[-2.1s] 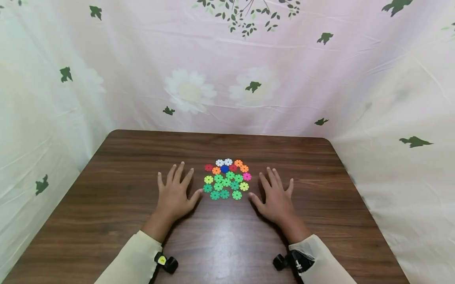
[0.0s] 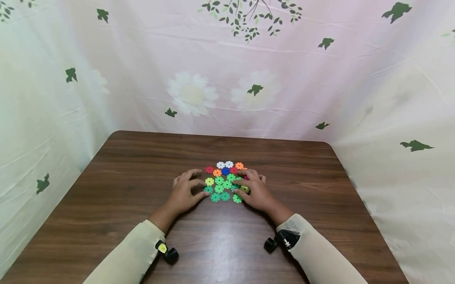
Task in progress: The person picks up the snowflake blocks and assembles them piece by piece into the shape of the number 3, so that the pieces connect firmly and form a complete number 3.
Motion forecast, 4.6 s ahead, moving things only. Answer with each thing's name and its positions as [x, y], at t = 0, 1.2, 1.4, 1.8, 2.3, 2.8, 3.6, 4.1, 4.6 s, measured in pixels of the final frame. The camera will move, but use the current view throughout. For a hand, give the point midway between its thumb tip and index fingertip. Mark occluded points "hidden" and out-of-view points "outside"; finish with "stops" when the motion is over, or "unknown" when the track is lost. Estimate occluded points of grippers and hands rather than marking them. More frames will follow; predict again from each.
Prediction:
dark green snowflake block: [208, 190] [209, 196] [210, 196] [210, 196] [211, 193] [216, 193] [221, 196] stops
dark green snowflake block: [235, 187] [241, 193] [241, 193] [241, 193] [240, 191] [234, 190] [231, 195] [230, 195] [230, 198]
left hand: [210, 192] [211, 198] [211, 198] [210, 198] [212, 194] [218, 195] [222, 199] [223, 200] [225, 202]
right hand: [235, 188] [242, 195] [242, 195] [242, 195] [240, 191] [237, 194] [233, 196] [232, 197] [232, 200]

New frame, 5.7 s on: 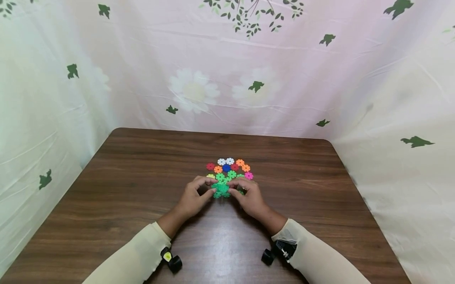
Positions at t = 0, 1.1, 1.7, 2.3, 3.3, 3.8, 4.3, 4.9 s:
dark green snowflake block: [226, 194] [227, 193] [228, 188] [229, 185] [228, 185] [227, 185] stops

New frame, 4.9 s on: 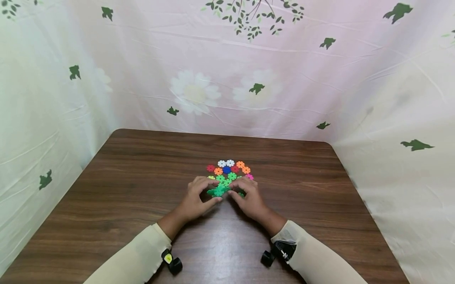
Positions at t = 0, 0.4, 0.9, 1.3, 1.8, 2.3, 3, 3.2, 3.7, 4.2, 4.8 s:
dark green snowflake block: [218, 192] [216, 191] [212, 186] [211, 185] [210, 186] [211, 187] [212, 187] hidden hidden hidden hidden
dark green snowflake block: [225, 189] [223, 189] [218, 184] [216, 182] [215, 183] [215, 184] [215, 184] [215, 183] [215, 184] [217, 186] [218, 187]
dark green snowflake block: [217, 195] [217, 195] [217, 195] [217, 195] [222, 196] [222, 196] [224, 197] [226, 197] [227, 195] [229, 187] [230, 185]
left hand: [222, 193] [221, 191] [219, 186] [218, 183] [218, 183] [218, 185] [218, 186] [217, 186] [219, 186] [221, 188] [222, 190]
right hand: [231, 192] [230, 192] [229, 195] [222, 201] [227, 200] [225, 200] [225, 199] [226, 199] [227, 197] [229, 189] [230, 186]

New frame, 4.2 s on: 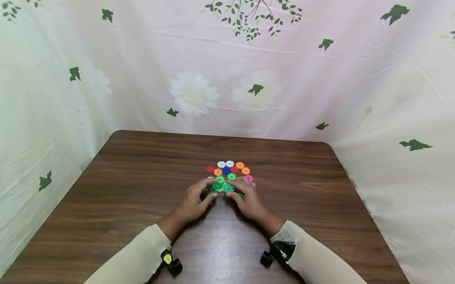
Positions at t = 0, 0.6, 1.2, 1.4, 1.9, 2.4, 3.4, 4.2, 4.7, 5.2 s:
dark green snowflake block: [217, 187] [218, 188] [218, 191] [219, 191] [220, 193] [220, 193] [216, 188] [207, 186] hidden hidden
dark green snowflake block: [228, 188] [229, 186] [228, 190] [228, 191] [227, 192] [228, 191] [223, 185] [212, 182] stops

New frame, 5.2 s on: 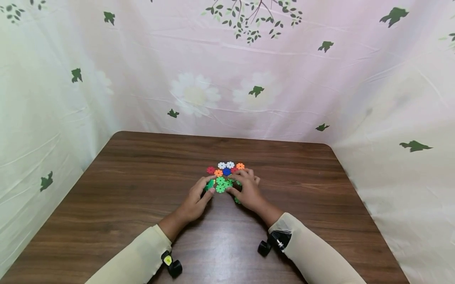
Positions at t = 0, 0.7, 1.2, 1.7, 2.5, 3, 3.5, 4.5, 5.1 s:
dark green snowflake block: [210, 185] [212, 185] [214, 186] [214, 187] [217, 189] [218, 191] [218, 193] [218, 193] [213, 188]
light green snowflake block: [228, 184] [229, 185] [231, 186] [229, 184] [227, 186] [224, 187] [223, 189] [223, 190] [219, 184]
left hand: [217, 183] [218, 186] [219, 187] [219, 188] [221, 192] [223, 192] [223, 194] [223, 195] [219, 187]
right hand: [229, 185] [229, 186] [232, 188] [232, 185] [231, 188] [229, 191] [228, 194] [227, 195] [230, 185]

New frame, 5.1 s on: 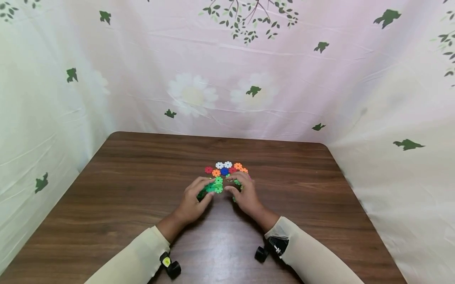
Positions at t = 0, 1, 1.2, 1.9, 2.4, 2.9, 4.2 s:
dark green snowflake block: hidden [208, 205] [208, 205] [209, 205] [210, 205] [212, 206] [215, 211]
light green snowflake block: [237, 182] [237, 182] [239, 181] [239, 181] [237, 178] [234, 177] [227, 181]
right hand: [228, 185] [235, 182] [236, 181] [238, 181] [236, 178] [233, 177] [228, 182]

